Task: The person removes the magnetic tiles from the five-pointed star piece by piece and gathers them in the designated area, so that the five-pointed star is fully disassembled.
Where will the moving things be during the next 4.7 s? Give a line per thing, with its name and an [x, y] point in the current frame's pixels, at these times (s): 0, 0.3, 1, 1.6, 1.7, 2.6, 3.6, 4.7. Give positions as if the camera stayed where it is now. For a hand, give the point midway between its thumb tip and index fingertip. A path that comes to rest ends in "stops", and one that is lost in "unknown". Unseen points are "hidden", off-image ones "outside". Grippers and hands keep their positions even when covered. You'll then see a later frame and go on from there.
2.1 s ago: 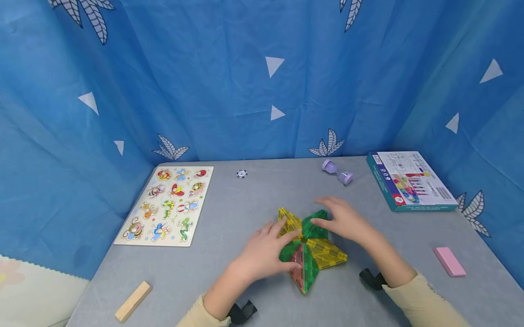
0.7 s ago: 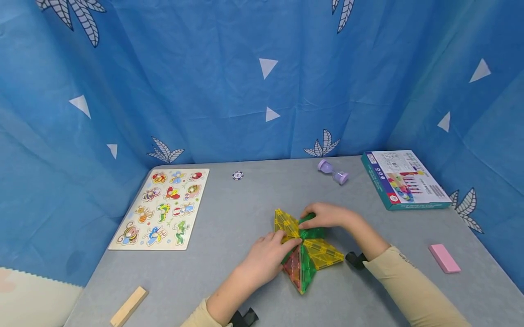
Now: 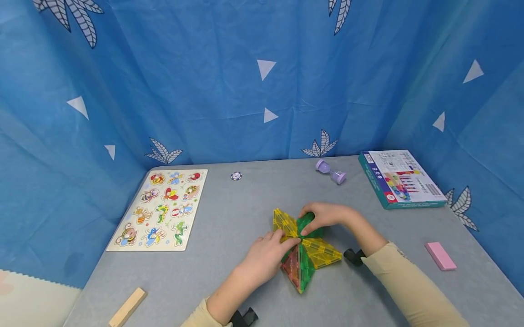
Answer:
green right-triangle tile: [305, 223] [304, 223] [303, 223] [303, 221] [304, 220] [306, 218] [301, 211] [351, 198]
right hand: [300, 227] [300, 228] [301, 227] [303, 222] [303, 221] [307, 215] [306, 209] [355, 194]

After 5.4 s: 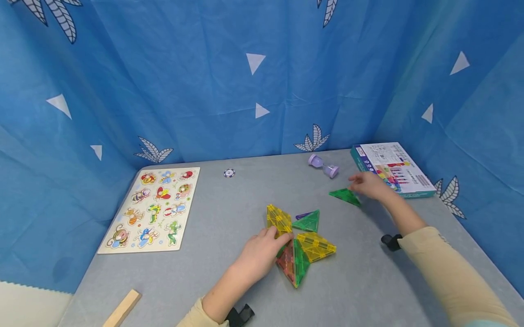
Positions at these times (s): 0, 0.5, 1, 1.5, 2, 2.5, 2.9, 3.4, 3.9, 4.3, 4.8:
green right-triangle tile: [309, 223] [309, 223] [306, 223] [307, 220] [308, 214] [302, 206] [284, 214] [287, 214] [302, 210] [344, 198] [371, 224]
purple triangle tile: [303, 216] [303, 216] [301, 217] [302, 211] [303, 204] [304, 197] [285, 207] [275, 213] [270, 206] [234, 200] [226, 218]
left hand: [286, 247] [287, 247] [287, 247] [286, 247] [286, 248] [290, 236] [289, 220] [282, 228] [265, 213] [228, 203] [219, 216]
right hand: [349, 185] [320, 198] [305, 224] [307, 221] [308, 213] [301, 202] [285, 213] [286, 214] [302, 206] [345, 195] [371, 221]

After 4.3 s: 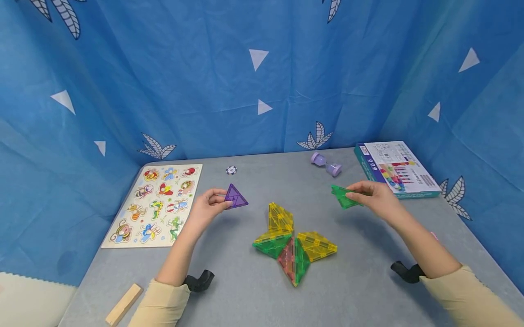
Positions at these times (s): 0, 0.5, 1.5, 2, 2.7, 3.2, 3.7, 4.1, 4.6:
green right-triangle tile: [345, 196] [372, 224] [385, 227] stops
purple triangle tile: [235, 197] [227, 215] stops
yellow right-triangle tile: [316, 239] [316, 239] [316, 239] [316, 239] [318, 242] [318, 241] [319, 235] [312, 228] [304, 229]
yellow right-triangle tile: [317, 251] [317, 251] [317, 251] [317, 251] [317, 251] [317, 251] [315, 242] [307, 235] [299, 238]
left hand: [230, 200] [220, 213] [243, 207] [297, 245] [298, 247] [298, 248] [297, 248] [296, 244] [295, 235]
right hand: [347, 194] [373, 221] [368, 213] [316, 224] [300, 243] [306, 244] [310, 233] [309, 220] [300, 222]

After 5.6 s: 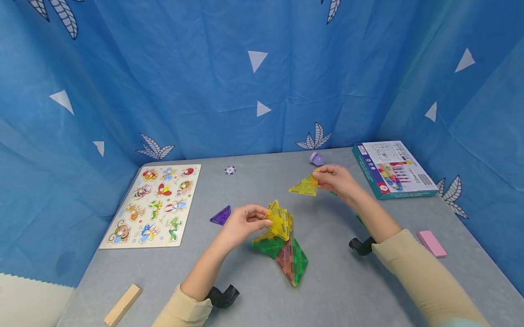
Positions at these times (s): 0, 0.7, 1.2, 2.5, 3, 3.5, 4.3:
yellow right-triangle tile: [278, 224] [284, 232] [278, 223] [259, 185] [257, 189] stops
yellow equilateral triangle tile: [285, 226] [289, 230] [290, 222] [326, 218] stops
left hand: [271, 222] [280, 232] [277, 225] [253, 184] [250, 187] [246, 184] [292, 247]
right hand: [313, 174] [312, 176] [296, 204] [330, 214] [330, 216] [330, 212] [296, 258]

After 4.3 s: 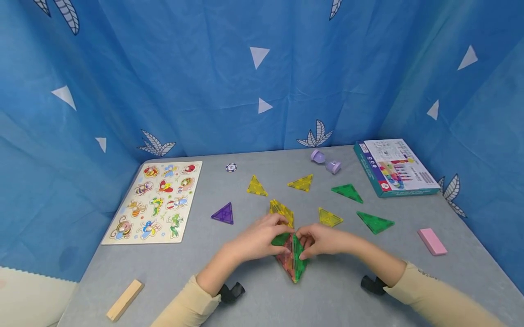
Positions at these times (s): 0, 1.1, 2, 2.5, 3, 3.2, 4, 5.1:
green right-triangle tile: [300, 260] [301, 260] [315, 246] [363, 239] [375, 246] stops
yellow equilateral triangle tile: hidden [298, 262] [298, 262] [298, 262] [298, 262] [298, 262] [297, 261] [312, 247]
green and yellow tile pyramid: [279, 241] [274, 241] [272, 241] [271, 241] stops
left hand: [293, 245] [288, 249] [285, 247] [284, 248] stops
right hand: [298, 255] [306, 260] [328, 247] [383, 239] [395, 245] [397, 239] [293, 259] [317, 245]

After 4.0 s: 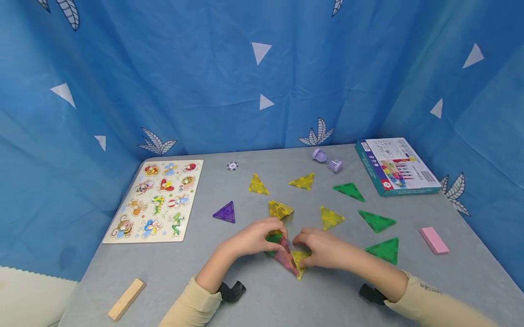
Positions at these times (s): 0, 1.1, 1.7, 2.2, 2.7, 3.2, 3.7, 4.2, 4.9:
yellow equilateral triangle tile: [300, 261] [315, 246] [282, 168] stops
green and yellow tile pyramid: [274, 241] [272, 242] [272, 242] [272, 243] [273, 243] [273, 243] [272, 242] [269, 256] [272, 259]
right hand: [296, 259] [320, 244] [287, 169] [284, 170] [290, 164] [296, 210] [288, 263] [293, 253] [293, 250]

